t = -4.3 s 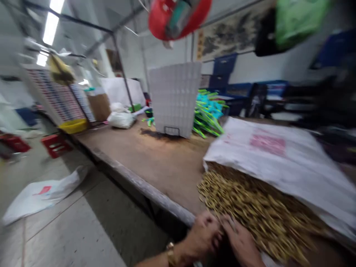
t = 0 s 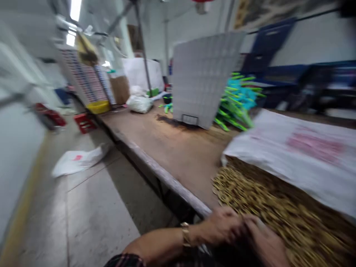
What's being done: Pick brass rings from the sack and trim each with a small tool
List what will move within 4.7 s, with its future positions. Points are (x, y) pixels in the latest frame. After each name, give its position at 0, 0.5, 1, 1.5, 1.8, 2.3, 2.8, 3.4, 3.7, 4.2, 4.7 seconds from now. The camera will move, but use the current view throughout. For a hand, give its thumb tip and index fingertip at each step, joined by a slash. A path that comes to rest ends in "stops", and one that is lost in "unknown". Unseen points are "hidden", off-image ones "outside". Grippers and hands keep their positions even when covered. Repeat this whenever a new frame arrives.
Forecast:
small trimming knife: (260, 225) (242, 226) (240, 226) (238, 227) (238, 226) (237, 227) (237, 227) (234, 228) (242, 228) (248, 224) (235, 229)
brass ring: hidden (242, 219) (240, 219) (237, 219) (237, 219) (235, 220) (237, 221) (231, 218) (233, 219) stops
left hand: (246, 222)/(242, 230) (242, 216)/(239, 222) (240, 215)/(237, 219) (238, 214)/(235, 219) (238, 217)/(233, 221) (237, 219)/(231, 223) (239, 223)/(232, 229) (230, 217)/(225, 221) (230, 218)/(226, 223) (234, 220)/(229, 228) (233, 219)/(228, 224)
right hand: (244, 215)/(239, 215) (246, 234)/(237, 227) (243, 231)/(233, 220) (244, 233)/(233, 223) (246, 237)/(235, 225) (245, 237)/(234, 227) (241, 234)/(232, 227) (239, 237)/(229, 224) (237, 224)/(230, 221) (236, 215)/(234, 226) (236, 234)/(229, 231)

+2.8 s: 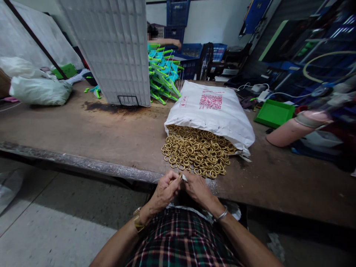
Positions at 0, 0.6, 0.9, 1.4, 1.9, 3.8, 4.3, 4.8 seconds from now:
small trimming knife: (184, 177) (182, 180) (186, 177) (188, 173) (183, 181) hidden hidden (195, 173)
right hand: (187, 181)/(181, 180) (186, 184)/(178, 180) (183, 177)/(179, 177) (180, 171)/(181, 179) (184, 183)/(180, 185) unknown

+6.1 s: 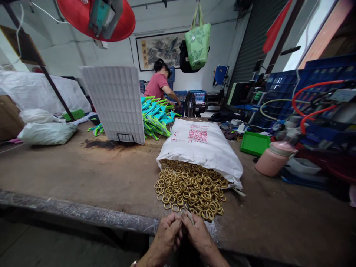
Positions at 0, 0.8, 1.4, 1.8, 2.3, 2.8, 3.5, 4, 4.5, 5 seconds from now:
small trimming knife: (190, 217) (189, 210) (187, 208) (188, 211) (181, 221) (181, 215) (177, 211) (180, 212) (184, 211) (184, 209)
bunch of brass rings: hidden hidden (170, 229) (168, 232) (166, 235) (163, 239) (158, 229) hidden hidden hidden
brass ring: (181, 218) (179, 212) (177, 211) (176, 211) (175, 215) (172, 218) hidden hidden hidden hidden
left hand: (184, 216)/(182, 230) (180, 211)/(180, 222) (176, 211)/(177, 217) (173, 211)/(173, 218) (174, 212)/(174, 221) (169, 218)/(169, 227) (161, 210)/(164, 216) (170, 207)/(172, 212) (174, 210)/(176, 220) (176, 211)/(176, 221)
right hand: (182, 212)/(183, 223) (180, 207)/(182, 217) (178, 206)/(180, 216) (180, 210)/(177, 213) (183, 226)/(177, 225) (183, 220)/(178, 216) (182, 214)/(177, 210) (183, 215)/(178, 212) (177, 207)/(177, 213) (177, 207)/(179, 216)

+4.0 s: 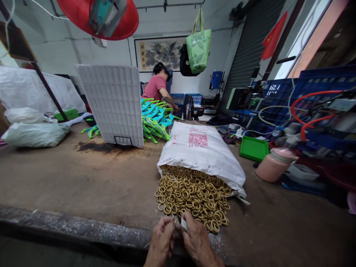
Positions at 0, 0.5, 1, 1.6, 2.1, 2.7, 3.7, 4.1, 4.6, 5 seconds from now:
small trimming knife: (184, 224) (189, 223) (188, 221) (189, 226) (184, 234) (180, 222) (178, 223) (184, 228) (188, 223) (191, 223)
brass ring: (177, 221) (179, 224) (179, 223) (181, 229) (179, 231) (176, 241) hidden hidden hidden hidden
brass ring: hidden hidden hidden hidden hidden hidden (172, 225) (176, 225) (179, 227) (180, 227)
left hand: (175, 219)/(175, 224) (179, 223)/(180, 234) (181, 224)/(180, 235) (181, 229)/(181, 239) (179, 227)/(178, 238) (173, 240)/(172, 251) (165, 224)/(164, 232) (175, 224)/(177, 233) (179, 225)/(180, 236) (179, 228)/(179, 237)
right hand: (187, 227)/(181, 223) (181, 219)/(181, 225) (180, 219)/(183, 228) (181, 222)/(182, 233) (188, 241)/(181, 240) (183, 230)/(179, 226) (179, 225)/(175, 221) (177, 223)/(178, 228) (181, 221)/(183, 229) (183, 222)/(182, 229)

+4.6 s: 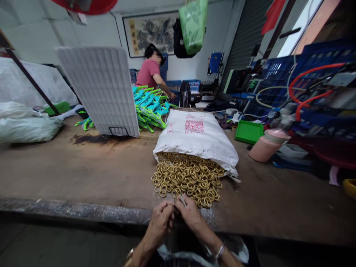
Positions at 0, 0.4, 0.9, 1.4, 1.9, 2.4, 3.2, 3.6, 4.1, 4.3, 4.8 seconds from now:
small trimming knife: (183, 200) (185, 200) (177, 208) (177, 209) (176, 207) (175, 209) (164, 195) (172, 195) (181, 195) (182, 197) (182, 201)
bunch of brass rings: hidden hidden hidden hidden hidden hidden (147, 225) (152, 221) (161, 209) (162, 210) (166, 221)
brass ring: (174, 204) (175, 203) (172, 206) (172, 206) (169, 205) (168, 213) (153, 209) hidden hidden hidden hidden
brass ring: hidden hidden hidden hidden hidden hidden hidden (166, 196) (172, 204) (173, 204) (174, 207)
left hand: (174, 202)/(176, 211) (174, 205)/(174, 212) (171, 203)/(172, 210) (170, 203)/(170, 211) (168, 203)/(168, 211) (168, 212)/(168, 221) (151, 208)/(154, 205) (156, 204)/(155, 206) (172, 204)/(173, 200) (173, 205)/(175, 207) (175, 207)/(174, 212)
right hand: (176, 199)/(178, 206) (178, 199)/(177, 205) (180, 214)/(174, 212) (179, 214)/(174, 211) (179, 213)/(173, 211) (175, 214)/(172, 215) (167, 198)/(164, 193) (171, 196)/(168, 196) (173, 200)/(173, 199) (174, 197)/(175, 203) (175, 201)/(177, 211)

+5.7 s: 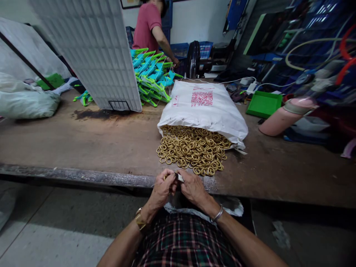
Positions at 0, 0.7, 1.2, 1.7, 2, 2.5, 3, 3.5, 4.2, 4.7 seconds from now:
small trimming knife: (180, 177) (181, 175) (178, 165) (187, 165) (200, 168) (205, 173) (199, 176) (198, 174) (188, 179) (179, 164)
bunch of brass rings: (170, 188) (166, 188) (165, 191) (174, 212) hidden hidden hidden hidden hidden hidden
brass ring: hidden hidden hidden hidden (191, 171) (191, 175) (189, 180) (188, 179) (185, 179) (173, 180)
left hand: (175, 173)/(174, 179) (177, 183)/(175, 190) (169, 175)/(168, 180) (183, 201)/(184, 203) (186, 197)/(185, 195) (193, 198)/(191, 195) (190, 180)/(188, 185) (188, 179)/(188, 185) (187, 181)/(186, 187) (173, 176)/(175, 179)
right hand: (184, 182)/(177, 178) (184, 179)/(180, 177) (182, 167)/(180, 162) (186, 166)/(183, 165) (192, 167)/(192, 171) (194, 172)/(195, 177) (190, 176)/(192, 182) (191, 173)/(191, 180) (191, 182)/(186, 180) (182, 166)/(182, 163)

